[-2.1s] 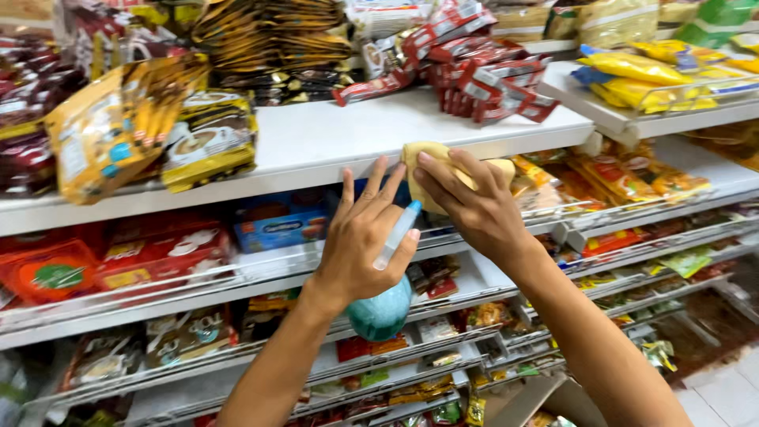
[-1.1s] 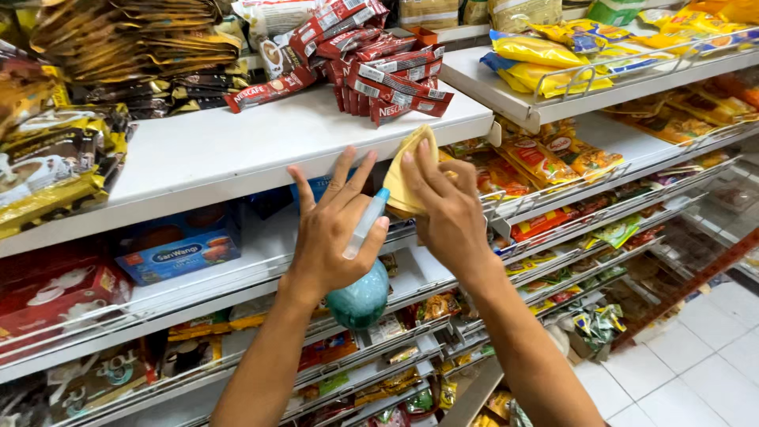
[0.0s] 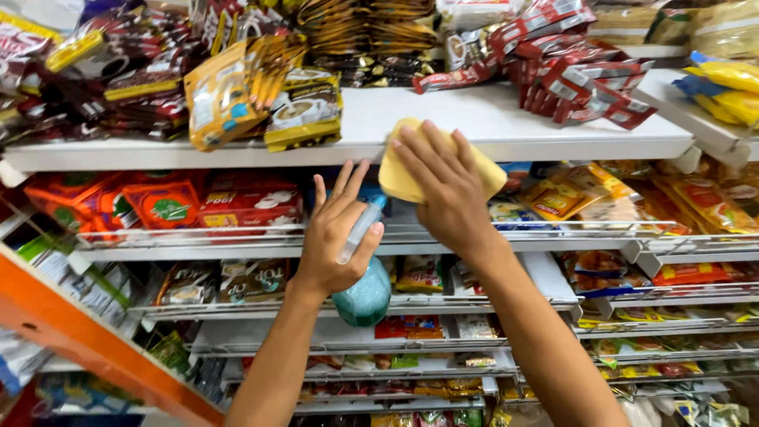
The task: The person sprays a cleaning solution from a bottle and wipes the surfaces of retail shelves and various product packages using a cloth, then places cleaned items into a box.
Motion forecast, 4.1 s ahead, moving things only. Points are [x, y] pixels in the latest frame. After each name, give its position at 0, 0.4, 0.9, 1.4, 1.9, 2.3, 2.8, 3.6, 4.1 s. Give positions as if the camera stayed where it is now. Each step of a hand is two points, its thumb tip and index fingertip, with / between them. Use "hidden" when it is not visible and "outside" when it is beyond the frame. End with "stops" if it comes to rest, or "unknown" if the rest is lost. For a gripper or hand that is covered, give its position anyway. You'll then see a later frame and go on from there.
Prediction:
teal spray bottle: [362, 266] [345, 302] [356, 298] [435, 301] [490, 292] [526, 288] [520, 295] [454, 301] [360, 299]
yellow cleaning cloth: [436, 166] [506, 211] [424, 244] [562, 250] [602, 243] [572, 240] [566, 249] [515, 245] [425, 241]
left hand: [379, 225]/[377, 220] [363, 268]/[364, 263] [374, 271]/[374, 265] [452, 287]/[451, 272] [505, 278]/[503, 263] [544, 281]/[539, 258] [538, 280]/[527, 264] [467, 291]/[463, 277] [371, 285]/[368, 273]
right hand: [426, 188]/[397, 140] [510, 220]/[522, 190] [418, 257]/[406, 232] [549, 256]/[585, 240] [594, 253]/[618, 226] [570, 252]/[585, 230] [552, 254]/[565, 236] [495, 259]/[503, 232] [384, 270]/[391, 236]

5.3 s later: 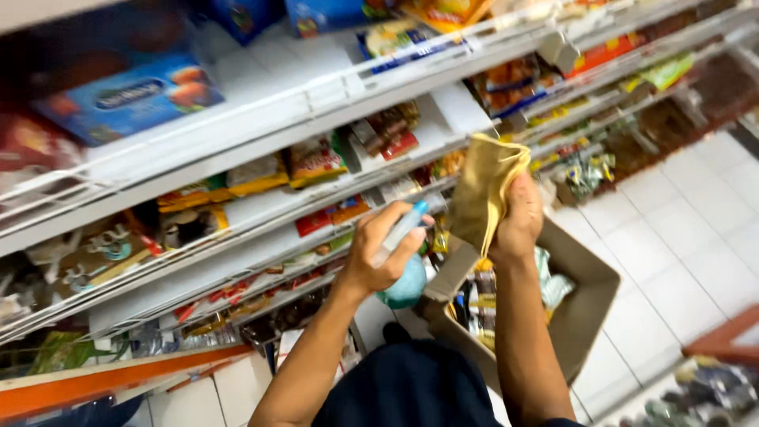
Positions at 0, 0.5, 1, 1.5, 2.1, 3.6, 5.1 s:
teal spray bottle: [401, 256] [433, 286] [435, 300] [442, 298] [351, 188] [177, 294] outside
yellow cleaning cloth: [486, 192] [489, 240] [499, 237] [505, 228] [412, 60] [201, 179] outside
left hand: [420, 230]/[424, 222] [463, 258]/[455, 258] [466, 275]/[453, 275] [470, 278]/[459, 273] [362, 167]/[354, 146] [179, 265]/[165, 254] outside
right hand: [522, 176]/[502, 155] [524, 219]/[499, 207] [537, 218]/[510, 202] [548, 211]/[520, 195] [383, 94]/[404, 45] [197, 212]/[127, 201] outside

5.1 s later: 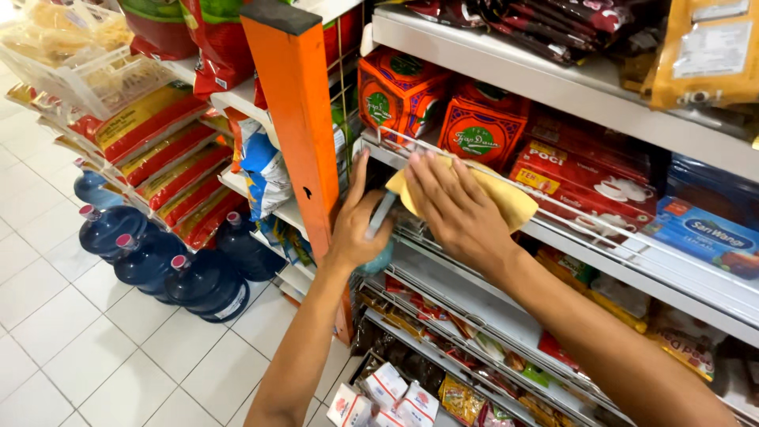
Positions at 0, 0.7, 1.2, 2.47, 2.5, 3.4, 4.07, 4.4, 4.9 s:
teal spray bottle: [377, 231] [363, 235] [377, 248] [584, 385] [580, 380] [366, 238] [494, 307] [604, 370] outside
yellow cleaning cloth: [465, 192] [429, 171] [415, 169] [698, 324] [690, 316] [410, 155] [565, 243] [691, 308] outside
left hand: [389, 215]/[390, 196] [376, 218]/[371, 212] [397, 228]/[391, 213] [624, 385]/[634, 366] [620, 381]/[630, 363] [381, 217]/[374, 206] [510, 298]/[512, 281] [627, 365]/[637, 351] outside
right hand: [431, 207]/[412, 167] [397, 191]/[364, 160] [398, 194]/[378, 157] [647, 327]/[640, 304] [639, 322]/[632, 300] [390, 186]/[371, 145] [533, 266]/[518, 228] [664, 331]/[651, 292] outside

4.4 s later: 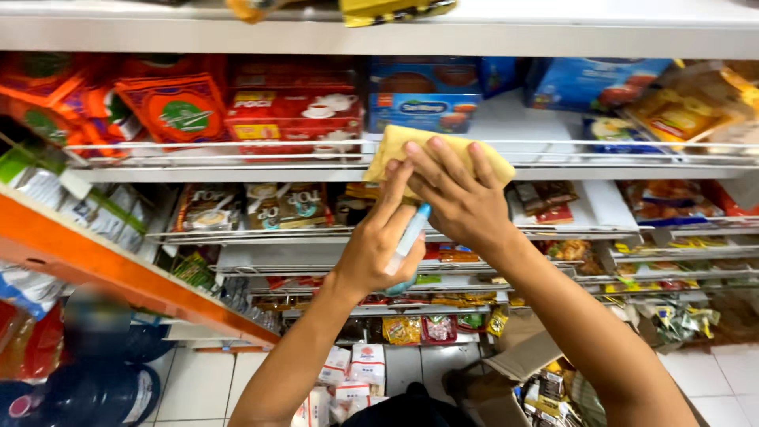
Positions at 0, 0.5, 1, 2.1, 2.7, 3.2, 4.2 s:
teal spray bottle: [403, 249] [520, 249] [501, 235] [609, 233] [564, 237] [440, 248] [212, 267]
yellow cleaning cloth: [439, 161] [585, 158] [575, 171] [702, 173] [630, 162] [488, 172] [176, 167]
left hand: [415, 234]/[415, 219] [550, 234]/[577, 193] [516, 224]/[521, 203] [625, 221]/[630, 197] [575, 227]/[579, 207] [447, 232]/[445, 209] [209, 238]/[180, 213]
right hand: [434, 190]/[410, 166] [577, 176]/[575, 151] [568, 190]/[565, 160] [694, 186]/[730, 154] [610, 186]/[644, 154] [481, 191]/[463, 161] [180, 206]/[116, 171]

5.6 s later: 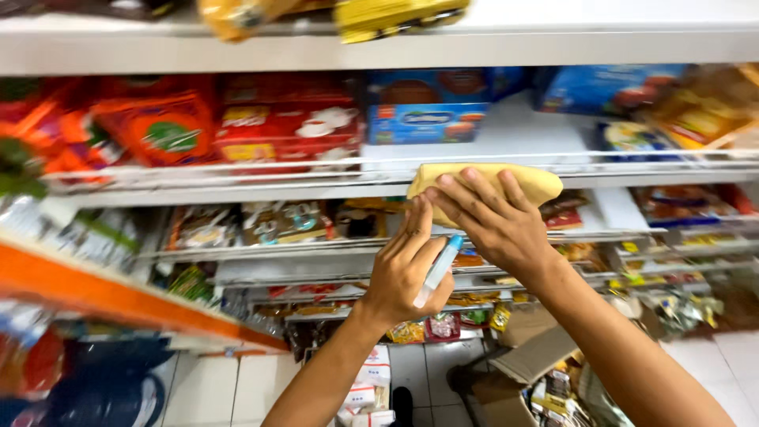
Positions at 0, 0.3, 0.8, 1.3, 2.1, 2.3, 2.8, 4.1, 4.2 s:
teal spray bottle: [435, 275] [526, 271] [596, 278] [616, 384] [559, 281] [543, 272] [531, 275] [501, 282] [492, 283]
yellow cleaning cloth: [484, 190] [567, 186] [702, 193] [649, 365] [625, 222] [571, 239] [564, 238] [576, 231] [564, 230]
left hand: [443, 266]/[443, 243] [537, 263]/[543, 236] [618, 269]/[627, 248] [635, 382]/[640, 365] [567, 274]/[570, 258] [552, 271]/[554, 248] [540, 272]/[546, 247] [507, 274]/[508, 258] [498, 275]/[497, 259]
right hand: [462, 214]/[433, 189] [553, 211]/[538, 181] [690, 228]/[721, 181] [659, 369]/[650, 358] [597, 246]/[636, 224] [571, 256]/[590, 228] [561, 260]/[585, 234] [557, 246]/[595, 224] [543, 245]/[581, 223]

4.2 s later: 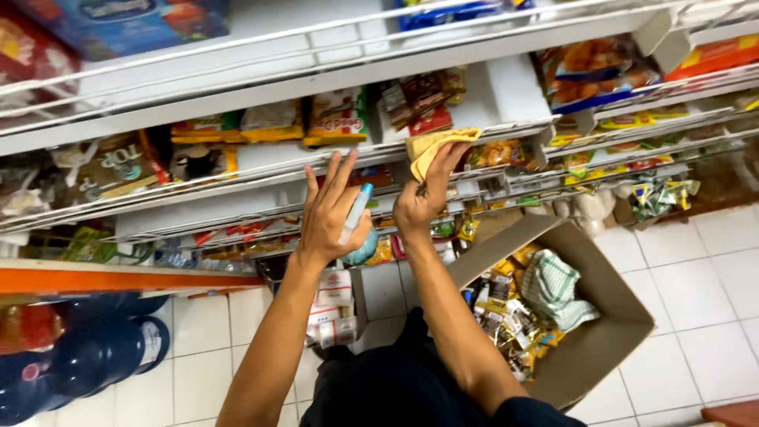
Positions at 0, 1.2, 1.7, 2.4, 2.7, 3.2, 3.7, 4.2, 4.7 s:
teal spray bottle: [357, 225] [218, 247] [160, 263] [56, 297] [63, 292] [76, 291] [173, 273] [263, 261] [116, 290]
yellow cleaning cloth: [438, 151] [282, 187] [209, 193] [35, 224] [55, 218] [67, 222] [181, 201] [306, 183] [122, 214]
left hand: [365, 214]/[361, 196] [223, 237]/[219, 219] [162, 251]/[149, 235] [48, 278]/[34, 271] [65, 276]/[43, 265] [77, 273]/[61, 263] [177, 262]/[165, 243] [267, 251]/[264, 231] [116, 274]/[104, 257]
right hand: [421, 171]/[451, 140] [275, 208]/[252, 189] [221, 223]/[176, 210] [77, 255]/[7, 243] [96, 251]/[50, 234] [97, 259]/[89, 238] [201, 243]/[186, 218] [309, 218]/[278, 197] [148, 239]/[86, 232]

